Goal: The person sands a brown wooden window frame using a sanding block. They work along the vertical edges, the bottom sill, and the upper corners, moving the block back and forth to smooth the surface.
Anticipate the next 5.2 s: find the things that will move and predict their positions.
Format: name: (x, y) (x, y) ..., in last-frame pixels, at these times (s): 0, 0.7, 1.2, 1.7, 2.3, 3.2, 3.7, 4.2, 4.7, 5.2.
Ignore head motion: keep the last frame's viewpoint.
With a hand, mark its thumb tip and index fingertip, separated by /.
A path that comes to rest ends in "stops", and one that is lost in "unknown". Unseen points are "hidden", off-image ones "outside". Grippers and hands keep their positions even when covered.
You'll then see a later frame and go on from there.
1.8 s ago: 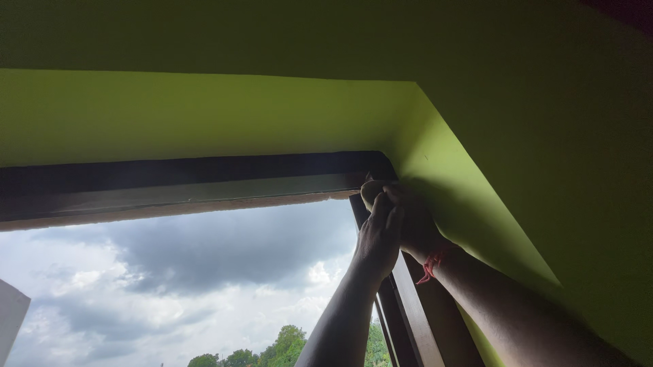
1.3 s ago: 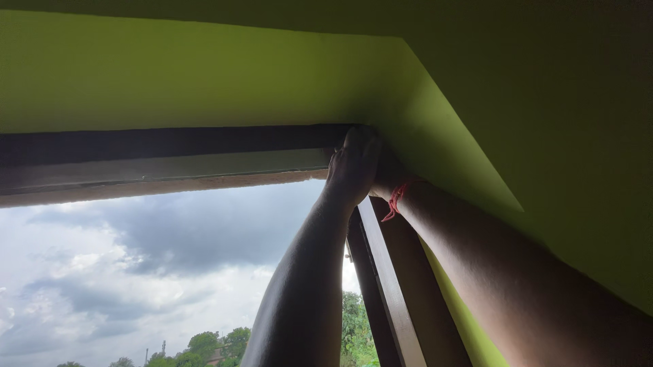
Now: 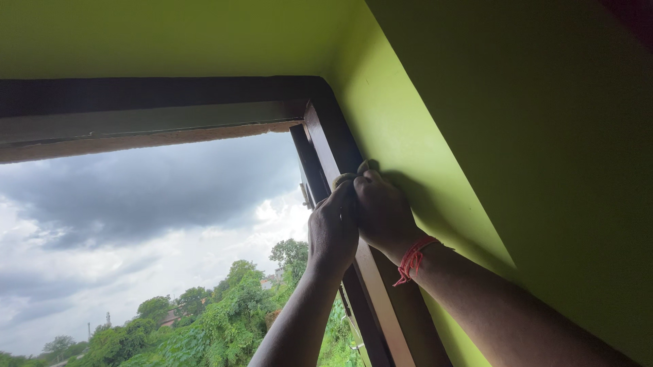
small tan sanding pad: (355, 175) (425, 289) outside outside outside hidden hidden hidden hidden hidden
left hand: (350, 201)/(354, 179) (418, 319)/(412, 297) outside outside outside unknown
right hand: (350, 201)/(359, 194) (426, 320)/(432, 306) outside outside unknown

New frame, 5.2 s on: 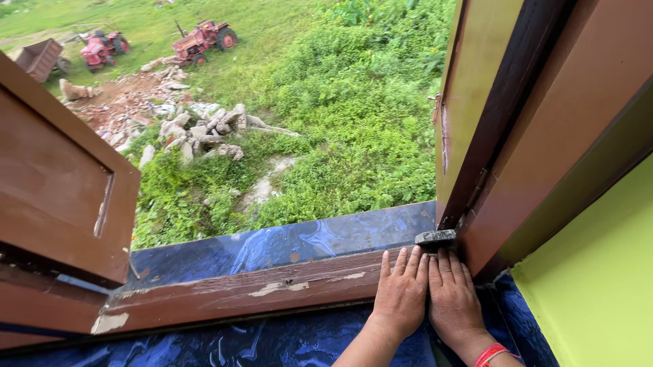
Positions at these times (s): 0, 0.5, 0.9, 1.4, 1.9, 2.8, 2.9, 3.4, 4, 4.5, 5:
small tan sanding pad: (424, 256) (421, 255) (399, 257) (362, 263) (338, 249) (296, 245) (293, 247) (253, 255) (277, 270) (348, 266) (451, 262)
left hand: (423, 286)/(425, 253) (406, 287)/(407, 256) (377, 290)/(379, 260) (342, 291)/(345, 263) (320, 278)/(319, 253) (284, 279)/(280, 253) (282, 283)/(276, 255) (248, 294)/(237, 265) (283, 302)/(272, 271) (345, 298)/(343, 270) (442, 290)/(446, 257)
right hand: (437, 284)/(434, 255) (420, 286)/(417, 257) (390, 291)/(388, 263) (355, 294)/(354, 266) (333, 280)/(327, 254) (293, 280)/(284, 251) (287, 281)/(278, 251) (251, 286)/(239, 261) (279, 291)/(271, 267) (351, 289)/(346, 262) (458, 287)/(456, 259)

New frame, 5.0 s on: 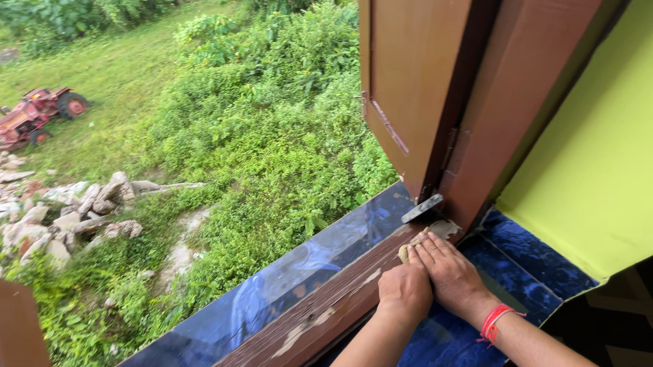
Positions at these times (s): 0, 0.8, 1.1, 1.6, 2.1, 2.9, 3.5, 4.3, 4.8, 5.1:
small tan sanding pad: (412, 247) (410, 249) (372, 275) (299, 328) (228, 351) (284, 334) (387, 267) (417, 244) (371, 286) (320, 317)
left hand: (418, 275)/(405, 244) (409, 269)/(406, 249) (367, 302)/(363, 276) outside/(288, 335) outside (299, 363)/(276, 335) (393, 290)/(384, 265) (419, 259)/(413, 249) (363, 311)/(360, 294) (311, 358)/(304, 325)
right hand: (428, 265)/(415, 242) (418, 270)/(412, 246) (379, 298)/(370, 272) (312, 356)/(294, 331) outside/(217, 365) (299, 356)/(280, 331) (403, 288)/(392, 263) (427, 267)/(418, 241) (374, 314)/(365, 286) (328, 347)/(313, 319)

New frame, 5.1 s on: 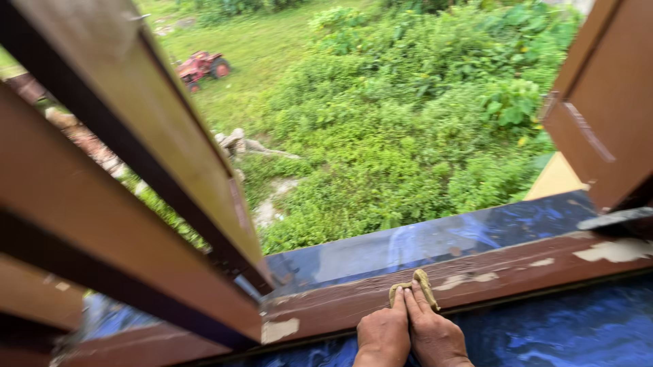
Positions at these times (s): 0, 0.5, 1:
small tan sanding pad: (414, 286) (339, 287) (348, 281)
left hand: (397, 316)/(397, 287) (324, 326)/(319, 295) (343, 312)/(331, 285)
right hand: (414, 316)/(407, 285) (342, 322)/(328, 293) (358, 310)/(341, 282)

